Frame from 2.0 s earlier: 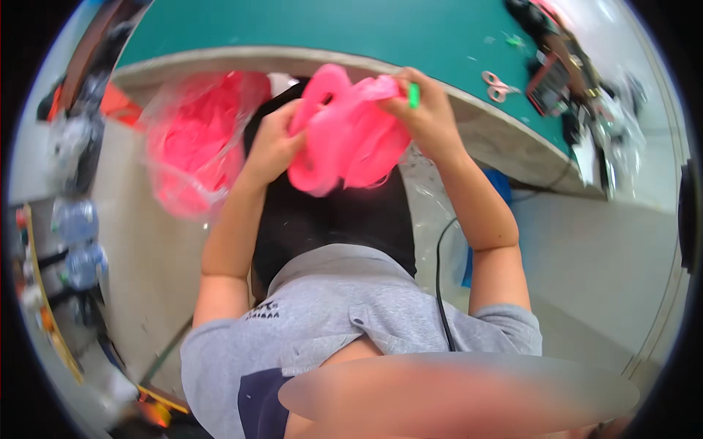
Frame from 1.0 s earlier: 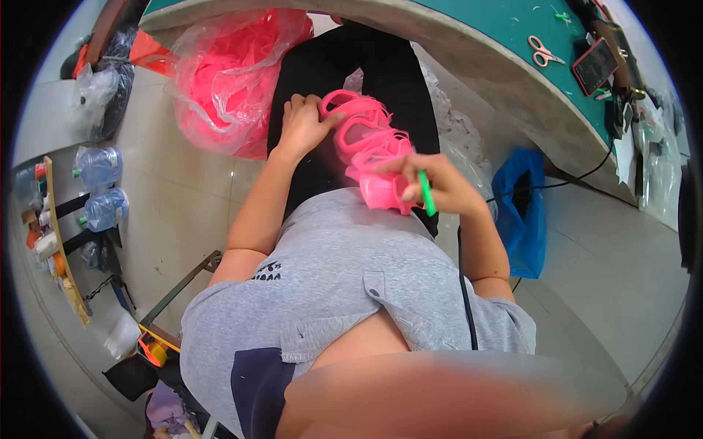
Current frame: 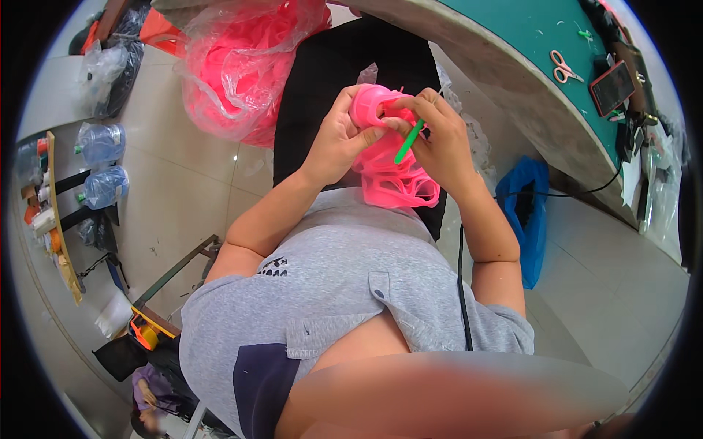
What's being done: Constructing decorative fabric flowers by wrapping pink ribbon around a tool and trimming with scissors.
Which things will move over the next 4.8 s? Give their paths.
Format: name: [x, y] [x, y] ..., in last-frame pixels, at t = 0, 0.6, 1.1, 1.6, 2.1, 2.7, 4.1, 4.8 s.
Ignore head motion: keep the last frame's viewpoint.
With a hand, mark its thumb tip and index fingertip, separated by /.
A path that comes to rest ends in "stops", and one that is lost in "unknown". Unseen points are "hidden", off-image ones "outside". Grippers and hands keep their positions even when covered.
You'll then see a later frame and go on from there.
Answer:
bunch of pink rubbery mask frames: [387, 148] [377, 129] [381, 131] [388, 152] [377, 151] [378, 140] [347, 110] [374, 110]
green-handled pick tool: [411, 140] [526, 117] [564, 149] [423, 137] [405, 145] [409, 131] [415, 145] [412, 186]
left hand: [384, 126]/[378, 92] [330, 94]/[344, 76] [317, 93]/[343, 82] [340, 119]/[360, 130] [373, 99]/[392, 107] [356, 86]/[388, 94] [300, 68]/[318, 74] [345, 100]/[377, 69]
right hand: [393, 121]/[397, 106] [510, 93]/[503, 95] [565, 132]/[559, 130] [416, 124]/[411, 103] [402, 123]/[394, 110] [386, 114]/[390, 105] [384, 145]/[387, 113] [375, 175]/[380, 164]

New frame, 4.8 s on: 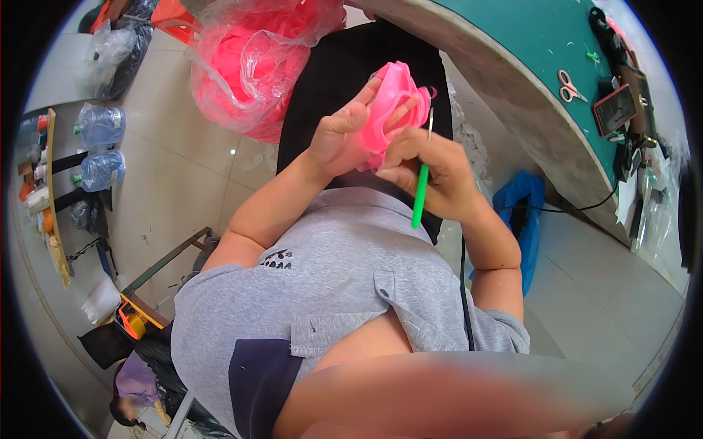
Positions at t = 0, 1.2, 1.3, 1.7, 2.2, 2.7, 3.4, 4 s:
bunch of pink rubbery mask frames: [390, 112] [378, 118] [379, 119] [374, 117] [374, 108] [362, 104] [354, 96] [359, 98]
green-handled pick tool: [422, 189] [438, 136] [433, 127] [416, 134] [545, 136] [444, 76] [395, 133] [404, 137]
left hand: [363, 100]/[393, 73] [351, 101]/[383, 81] [356, 103]/[383, 81] [350, 98]/[375, 73] [338, 82]/[355, 57] [313, 71]/[341, 45] [357, 135]/[334, 50] [363, 127]/[328, 50]
right hand: [386, 176]/[393, 165] [406, 114]/[410, 103] [407, 103]/[410, 91] [392, 108]/[395, 100] [514, 100]/[511, 102] [422, 51]/[422, 37] [372, 105]/[374, 100] [380, 109]/[384, 101]

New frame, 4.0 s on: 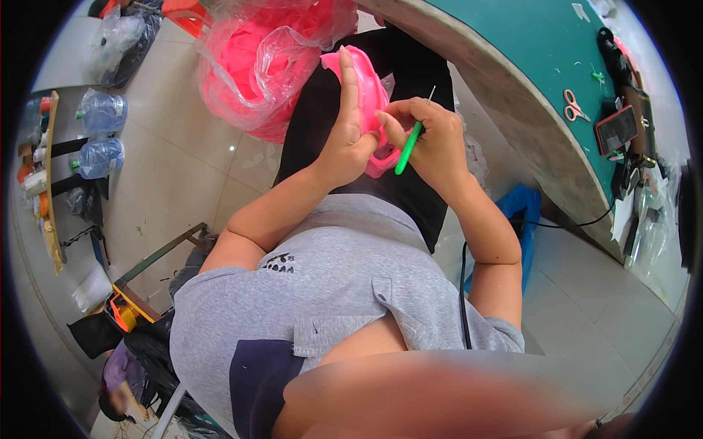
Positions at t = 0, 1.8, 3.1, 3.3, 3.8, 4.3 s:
bunch of pink rubbery mask frames: [368, 104] [380, 124] [347, 95] [341, 90] [314, 80] [288, 73]
green-handled pick tool: [410, 146] [429, 106] [413, 160] [427, 153] [440, 181] [461, 139]
left hand: [369, 134]/[341, 55] [297, 100]/[375, 65] [278, 59]/[310, 53] [263, 58]/[287, 50] [235, 62]/[239, 66] [217, 57]/[218, 56]
right hand: [388, 117]/[392, 109] [401, 83]/[398, 69] [397, 139]/[393, 128] [410, 135]/[407, 128] [433, 171]/[423, 171] [444, 116]/[440, 104]

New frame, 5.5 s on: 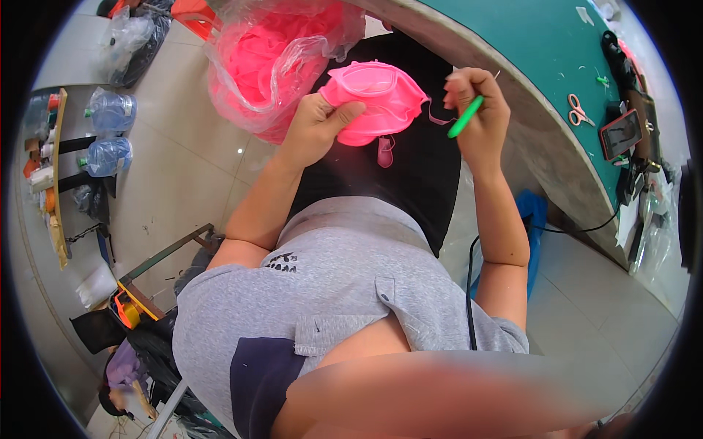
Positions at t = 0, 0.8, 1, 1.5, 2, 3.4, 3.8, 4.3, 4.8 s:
bunch of pink rubbery mask frames: [373, 101] [376, 106] [379, 98] [368, 90] [345, 81] [361, 102] [375, 116] [382, 124] [398, 151]
green-handled pick tool: [467, 115] [507, 91] [563, 111] [641, 221] [640, 227] [451, 139] [509, 108] [571, 94] [564, 79]
small pink-handled scissors: [579, 112] [579, 112] [579, 112] [579, 112] [579, 112] [579, 112] [579, 112] [574, 102] [569, 94]
left hand: [359, 103]/[372, 89] [366, 116]/[372, 98] [357, 104]/[363, 79] [332, 90]/[340, 70] [290, 85]/[294, 62] [287, 127]/[300, 92] [330, 103]/[355, 79] [345, 125]/[380, 100] [360, 135]/[400, 127]
right hand: [455, 81]/[450, 80] [498, 59]/[485, 60] [573, 80]/[558, 70] [649, 185]/[647, 187] [642, 185]/[641, 190] [440, 95]/[439, 82] [500, 81]/[502, 62] [578, 103]/[585, 108] [564, 87]/[573, 92]

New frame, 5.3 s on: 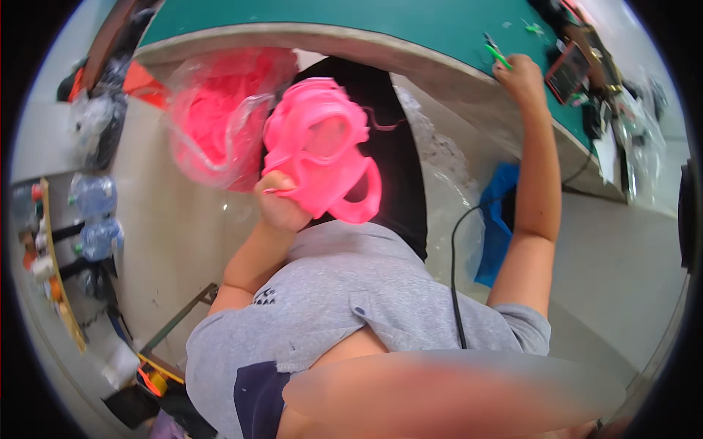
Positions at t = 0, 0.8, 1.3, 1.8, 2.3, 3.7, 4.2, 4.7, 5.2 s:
bunch of pink rubbery mask frames: [321, 148] [303, 147] [301, 148] [295, 146] hidden [325, 159] [335, 141] [324, 150] [321, 152]
green-handled pick tool: [498, 56] [389, 179] [383, 172] [372, 171] [366, 166] [374, 104] [536, 28] [366, 92] [345, 110]
small pink-handled scissors: [497, 52] [377, 167] [371, 162] [360, 160] [355, 155] [462, 38] stops
left hand: [287, 179]/[315, 122] [273, 187]/[296, 126] [269, 187]/[297, 128] [266, 185]/[286, 121] unknown
right hand: [499, 65]/[511, 66] [371, 187]/[374, 163] [363, 184]/[368, 157] [354, 181]/[358, 155] [350, 175]/[351, 151] [359, 144]/[361, 133] [507, 24]/[496, 17] [365, 108]/[355, 87] [339, 133]/[349, 130]

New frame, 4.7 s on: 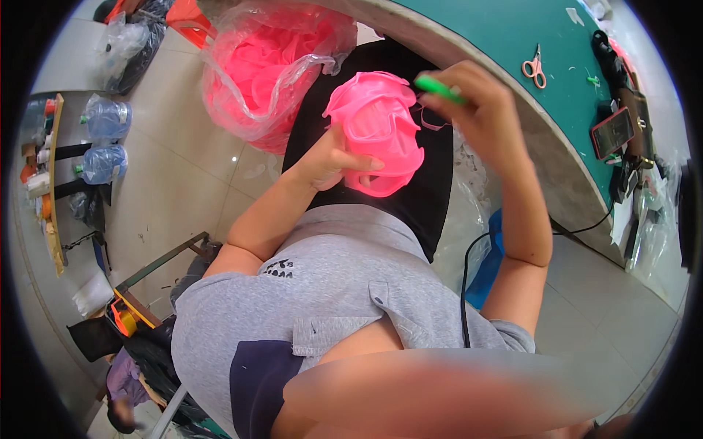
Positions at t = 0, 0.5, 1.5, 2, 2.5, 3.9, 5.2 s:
bunch of pink rubbery mask frames: [376, 132] [372, 133] [369, 130] [372, 142] [366, 143] [374, 132] [360, 115]
green-handled pick tool: [439, 89] [410, 99] [393, 143] [364, 172] [394, 133] [541, 62] [438, 176]
small pink-handled scissors: [535, 68] [535, 68] [535, 68] [535, 68] [535, 68] [534, 65] [400, 161]
left hand: [379, 166]/[389, 116] [362, 140]/[385, 120] [321, 100]/[369, 90] [331, 108]/[378, 112] [340, 114]/[381, 109] [341, 110]/[370, 109] [331, 136]/[350, 113]
right hand: [433, 104]/[430, 80] [397, 119]/[407, 120] [397, 120]/[386, 106] [389, 156]/[359, 124] [377, 117]/[375, 103] [530, 60]/[541, 70] [423, 181]/[413, 150]

